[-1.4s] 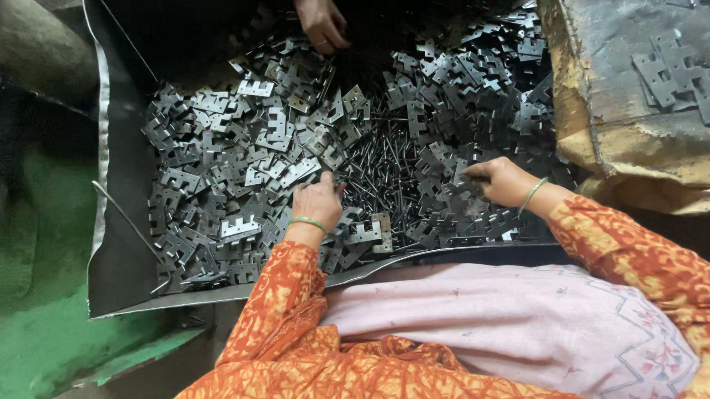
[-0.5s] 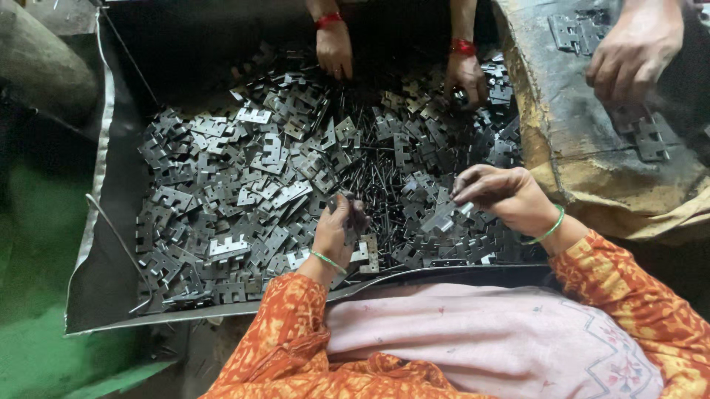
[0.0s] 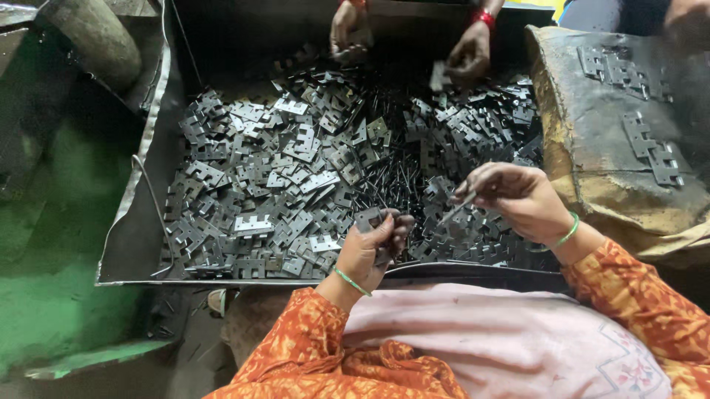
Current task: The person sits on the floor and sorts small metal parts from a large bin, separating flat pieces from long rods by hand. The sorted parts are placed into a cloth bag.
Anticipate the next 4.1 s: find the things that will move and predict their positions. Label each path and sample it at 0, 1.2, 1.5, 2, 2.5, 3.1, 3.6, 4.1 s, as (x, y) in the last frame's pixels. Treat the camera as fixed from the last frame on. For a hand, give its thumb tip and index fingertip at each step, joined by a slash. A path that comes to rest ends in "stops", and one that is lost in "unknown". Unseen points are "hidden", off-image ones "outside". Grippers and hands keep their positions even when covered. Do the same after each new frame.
notched metal hinge leaf: (369, 219) (544, 134) (609, 144) (609, 149) (609, 149) (609, 149) hidden hidden
notched metal hinge leaf: (464, 199) (544, 134) (609, 144) (609, 149) (609, 149) (609, 149) hidden hidden
notched metal hinge leaf: hidden hidden hidden (341, 219) (383, 222) (344, 205) (407, 212) (612, 97)
notched metal hinge leaf: hidden hidden hidden hidden (433, 247) (469, 188) (411, 210) (612, 97)
left hand: (388, 218)/(395, 214) (321, 250)/(296, 246) (322, 250)/(301, 243) (324, 199)/(328, 202) (377, 218)/(382, 214) (362, 195)/(363, 192) (417, 220)/(414, 216) (330, 244)/(318, 233)
right hand: (476, 205)/(470, 188) (554, 148)/(558, 125) (596, 156)/(592, 133) (439, 265)/(430, 250) (429, 260)/(427, 242) (470, 194)/(452, 188) (430, 229)/(418, 206) (618, 104)/(618, 91)

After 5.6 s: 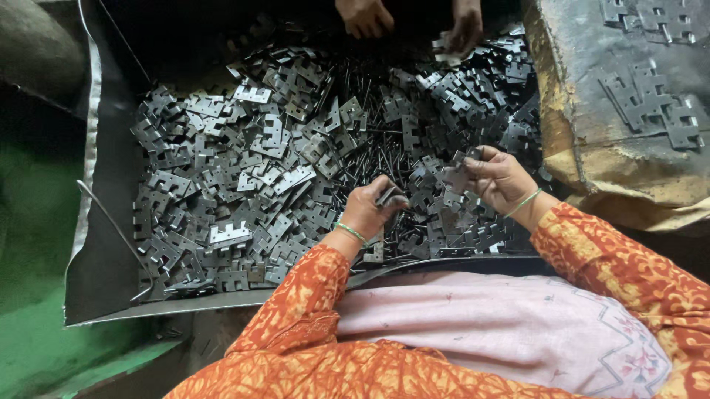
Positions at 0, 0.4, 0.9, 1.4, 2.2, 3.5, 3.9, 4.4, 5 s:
notched metal hinge leaf: (389, 198) (314, 189) (398, 189) (683, 69) hidden hidden hidden hidden hidden
notched metal hinge leaf: (459, 172) (427, 179) (401, 187) (683, 69) hidden hidden hidden hidden hidden
notched metal hinge leaf: hidden hidden hidden hidden (321, 203) (348, 197) (398, 209) (535, 103) hidden
notched metal hinge leaf: hidden hidden hidden hidden hidden (414, 176) (402, 211) (535, 103) hidden
left hand: (405, 204)/(393, 194) (323, 171)/(328, 171) (398, 206)/(400, 195) (334, 249)/(340, 248) (299, 187)/(320, 192) (362, 195)/(371, 185) (388, 189)/(404, 185) (296, 247)/(304, 228) (282, 189)/(293, 185)
right hand: (468, 163)/(465, 161) (434, 195)/(425, 174) (417, 199)/(403, 174) (694, 66)/(701, 54) (449, 211)/(442, 158) (425, 187)/(416, 163) (414, 223)/(394, 195) (544, 119)/(547, 91) (588, 110)/(581, 100)

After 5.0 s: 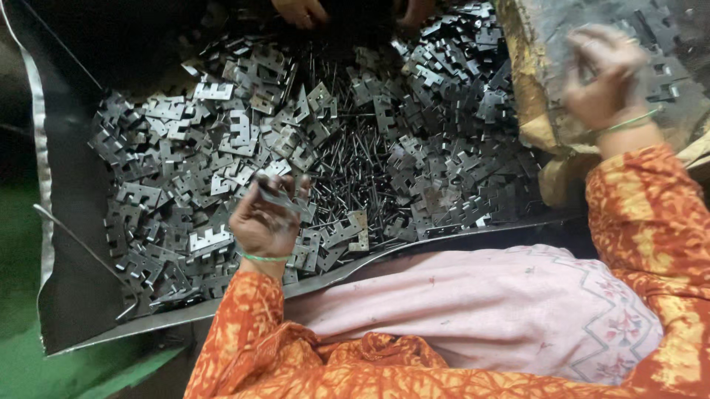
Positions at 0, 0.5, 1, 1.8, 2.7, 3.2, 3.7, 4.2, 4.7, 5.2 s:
notched metal hinge leaf: (277, 197) (336, 184) (341, 189) (350, 196) (346, 197) (343, 197) (377, 156) (584, 50) (587, 58) (587, 58)
notched metal hinge leaf: hidden hidden (438, 178) (426, 156) (417, 168) (361, 166) (377, 156) (584, 50) (587, 58) (587, 58)
notched metal hinge leaf: hidden hidden hidden hidden hidden hidden hidden (311, 210) (272, 167) (314, 186)
left hand: (254, 185)/(265, 181) (331, 192)/(333, 188) (321, 226)/(323, 219) (343, 191)/(348, 185) (348, 196)/(357, 192) (326, 167)/(348, 158) (326, 227)/(332, 211) (318, 219)/(319, 210) (298, 182)/(295, 159) (324, 232)/(327, 223)
right hand: (557, 68)/(549, 59) (440, 206)/(423, 178) (437, 185)/(439, 171) (439, 163)/(427, 151) (432, 172)/(421, 161) (382, 180)/(367, 155) (402, 169)/(386, 146) (583, 75)/(597, 28) (426, 213)/(406, 206) (436, 170)/(431, 161)

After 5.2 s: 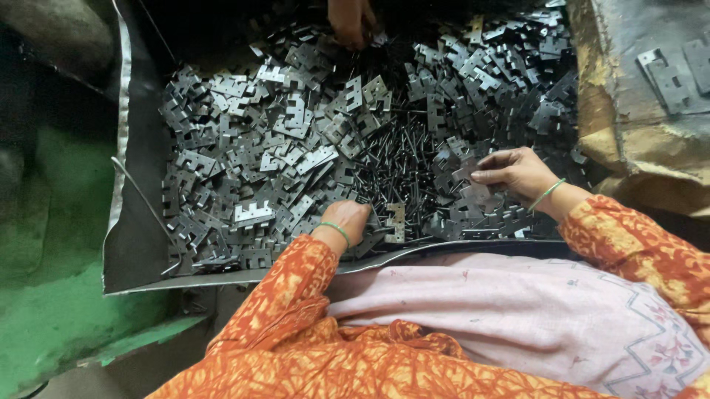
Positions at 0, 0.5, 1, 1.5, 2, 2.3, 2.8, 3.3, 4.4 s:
notched metal hinge leaf: (358, 178) (392, 199) (432, 173) (698, 21) (666, 41) stops
notched metal hinge leaf: (467, 172) (399, 183) (432, 173) (698, 21) (666, 41) stops
notched metal hinge leaf: hidden hidden hidden hidden (342, 173) (376, 168) (351, 157) (403, 204) (519, 100)
notched metal hinge leaf: hidden hidden hidden hidden hidden hidden (483, 171) (411, 178) (519, 100)
left hand: (357, 224)/(361, 217) (375, 178)/(394, 173) (364, 236)/(361, 208) (359, 224)/(365, 215) (337, 156)/(356, 147) (387, 176)/(373, 169) (366, 145)/(363, 148) (393, 176)/(416, 171) (311, 197)/(307, 192)
right hand: (480, 178)/(475, 169) (416, 200)/(404, 170) (454, 178)/(438, 164) (691, 40)/outside (493, 164)/(474, 147) (479, 213)/(465, 196) (492, 152)/(489, 146) (450, 211)/(433, 202) (542, 122)/(537, 99)

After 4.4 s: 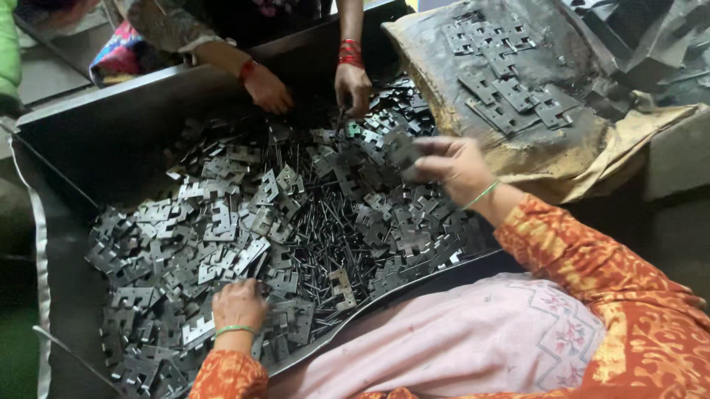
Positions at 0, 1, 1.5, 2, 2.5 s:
notched metal hinge leaf: hidden (234, 253) (242, 253) (250, 252) (258, 252)
notched metal hinge leaf: hidden hidden hidden (410, 212) (392, 221)
left hand: (261, 289)/(256, 284) (247, 264)/(226, 235) (319, 251)/(319, 253) (304, 252)/(300, 250) (254, 239)/(262, 240)
right hand: (424, 165)/(415, 148) (427, 251)/(414, 237) (427, 244)/(405, 244) (404, 217)/(399, 208) (398, 224)/(389, 212)

